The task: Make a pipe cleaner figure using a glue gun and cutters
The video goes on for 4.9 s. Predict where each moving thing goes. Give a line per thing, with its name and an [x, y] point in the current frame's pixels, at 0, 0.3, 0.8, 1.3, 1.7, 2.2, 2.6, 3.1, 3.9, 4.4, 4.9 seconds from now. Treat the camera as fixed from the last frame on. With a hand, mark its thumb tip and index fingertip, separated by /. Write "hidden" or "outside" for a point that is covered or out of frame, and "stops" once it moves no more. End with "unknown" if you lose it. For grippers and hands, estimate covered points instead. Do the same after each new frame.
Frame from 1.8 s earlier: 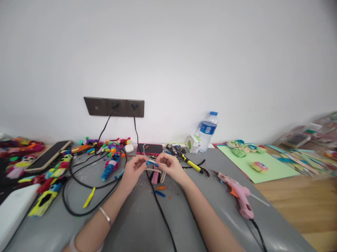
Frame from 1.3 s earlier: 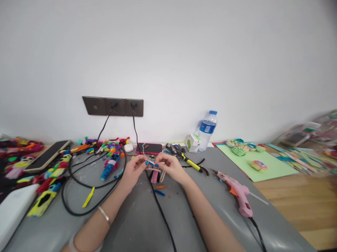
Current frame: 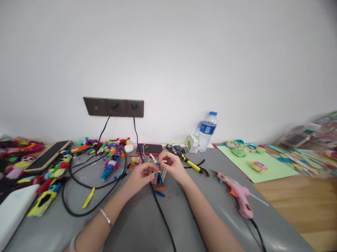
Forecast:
short beige pipe cleaner: [156, 162] [150, 162] [151, 164] [154, 170] [154, 166] [152, 166] [152, 164] stops
left hand: [158, 173]/[157, 171] [152, 164]/[151, 167] [152, 163]/[149, 169] [157, 173]/[154, 181] [155, 170]/[153, 170] [150, 166]/[150, 168] [148, 165]/[148, 167] [147, 165]/[149, 166] [149, 164]/[149, 164] [149, 164]/[148, 164] [149, 164]/[151, 164]
right hand: [158, 162]/[160, 162] [155, 166]/[156, 167] [156, 163]/[156, 164] [156, 169]/[156, 167] [156, 165]/[159, 163] [156, 165]/[160, 163] [155, 163]/[156, 162] [154, 163]/[155, 164] [153, 164]/[153, 164] [152, 166]/[153, 165] [154, 161]/[155, 163]

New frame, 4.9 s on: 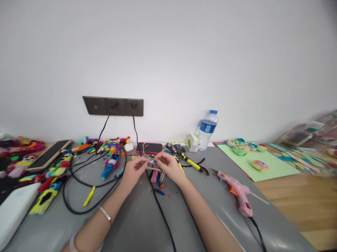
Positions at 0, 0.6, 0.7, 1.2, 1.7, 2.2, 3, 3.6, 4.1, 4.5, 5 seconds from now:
pink hot glue gun: [238, 188] [238, 188] [238, 188] [238, 188] [238, 188] [238, 188] [240, 191] [240, 193] [220, 161] [165, 150] [169, 150]
short beige pipe cleaner: [151, 161] [151, 162] [152, 162] [152, 163] [153, 163] [152, 163] [151, 161] [150, 161] [152, 162] [154, 163] [156, 166]
left hand: [149, 163]/[151, 163] [149, 165]/[153, 163] [150, 166]/[152, 164] [151, 165]/[154, 166] [151, 166]/[152, 166] [151, 166]/[152, 167] [150, 165]/[150, 164] [150, 166]/[149, 164] [155, 167]/[151, 167] [157, 168]/[153, 169] [157, 170]/[155, 171]
right hand: [154, 160]/[155, 162] [155, 160]/[157, 160] [154, 160]/[157, 160] [154, 162]/[157, 161] [154, 162]/[158, 161] [154, 163]/[157, 161] [202, 162]/[200, 157] [235, 199]/[245, 213] [203, 173]/[204, 179] [156, 166]/[159, 161] [156, 165]/[160, 162]

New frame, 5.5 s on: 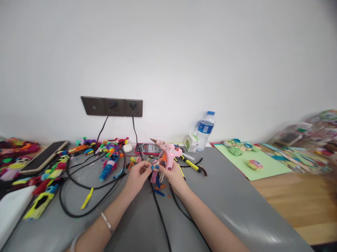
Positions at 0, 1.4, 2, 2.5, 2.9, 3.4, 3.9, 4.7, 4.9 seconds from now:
short beige pipe cleaner: [155, 165] [143, 156] stops
left hand: [154, 167]/[152, 170] [142, 160]/[141, 161] stops
right hand: [155, 166]/[158, 162] [171, 158]/[172, 168] [171, 159]/[173, 168] [171, 159]/[173, 168] [173, 157]/[172, 167] stops

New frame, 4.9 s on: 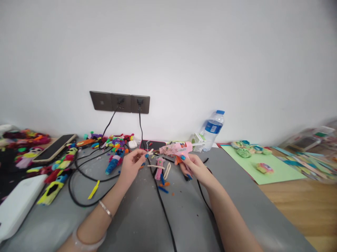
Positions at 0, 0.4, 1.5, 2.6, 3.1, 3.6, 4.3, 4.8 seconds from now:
pink hot glue gun: [180, 150] [180, 150] [193, 143] [247, 197] stops
short beige pipe cleaner: [150, 152] [149, 150] [154, 160] [156, 159] [156, 158] [153, 155] [155, 156] [156, 159]
left hand: [147, 155]/[147, 156] [146, 154]/[145, 154] [152, 161]/[153, 162] [153, 162]/[153, 163] [153, 161]/[153, 161] [149, 158]/[149, 157] [150, 159]/[151, 159] [153, 160]/[153, 162]
right hand: [180, 154]/[176, 165] [182, 154]/[177, 165] [197, 146]/[185, 153] [240, 189]/[248, 212] [216, 171]/[208, 162] [183, 199]/[181, 179] [208, 164]/[206, 166] [169, 163]/[165, 154]

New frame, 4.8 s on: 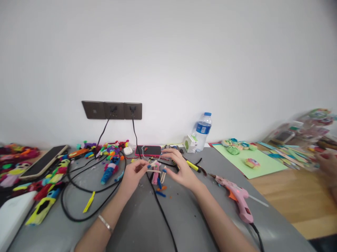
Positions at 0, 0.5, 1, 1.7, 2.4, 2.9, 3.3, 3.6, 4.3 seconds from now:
yellow and black pliers: [180, 155] [179, 157] [184, 151] [172, 165] [173, 166] [173, 166] [172, 167] [173, 166] [170, 167]
left hand: [149, 165]/[149, 167] [151, 167]/[151, 168] [150, 165]/[149, 166] [148, 163]/[147, 164] [151, 164]/[150, 168] [150, 164]/[150, 168] [149, 164]/[150, 168] [141, 157]/[146, 161] [147, 165]/[147, 164]
right hand: [165, 166]/[161, 157] [176, 163]/[182, 157] [183, 158]/[184, 145] [175, 170]/[168, 159] [175, 170]/[168, 161] [175, 171]/[167, 161] [174, 173]/[167, 164] stops

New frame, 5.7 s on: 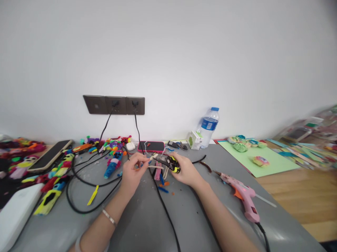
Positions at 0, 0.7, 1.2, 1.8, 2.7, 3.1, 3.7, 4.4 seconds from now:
short beige pipe cleaner: [153, 157] [153, 157] [151, 157] [156, 150] [158, 152] [154, 157] [152, 159] [151, 159]
left hand: [147, 161]/[148, 163] [147, 161]/[148, 163] [138, 153]/[145, 154] [147, 156]/[151, 163] [147, 157]/[152, 164] [148, 157]/[152, 164] [147, 157]/[151, 168] [148, 158]/[153, 166]
right hand: [173, 169]/[167, 159] [172, 169]/[166, 159] [172, 168]/[165, 159] [172, 162]/[170, 160] [172, 164]/[171, 161] [171, 166]/[169, 162] [171, 168]/[168, 164] [170, 168]/[168, 164]

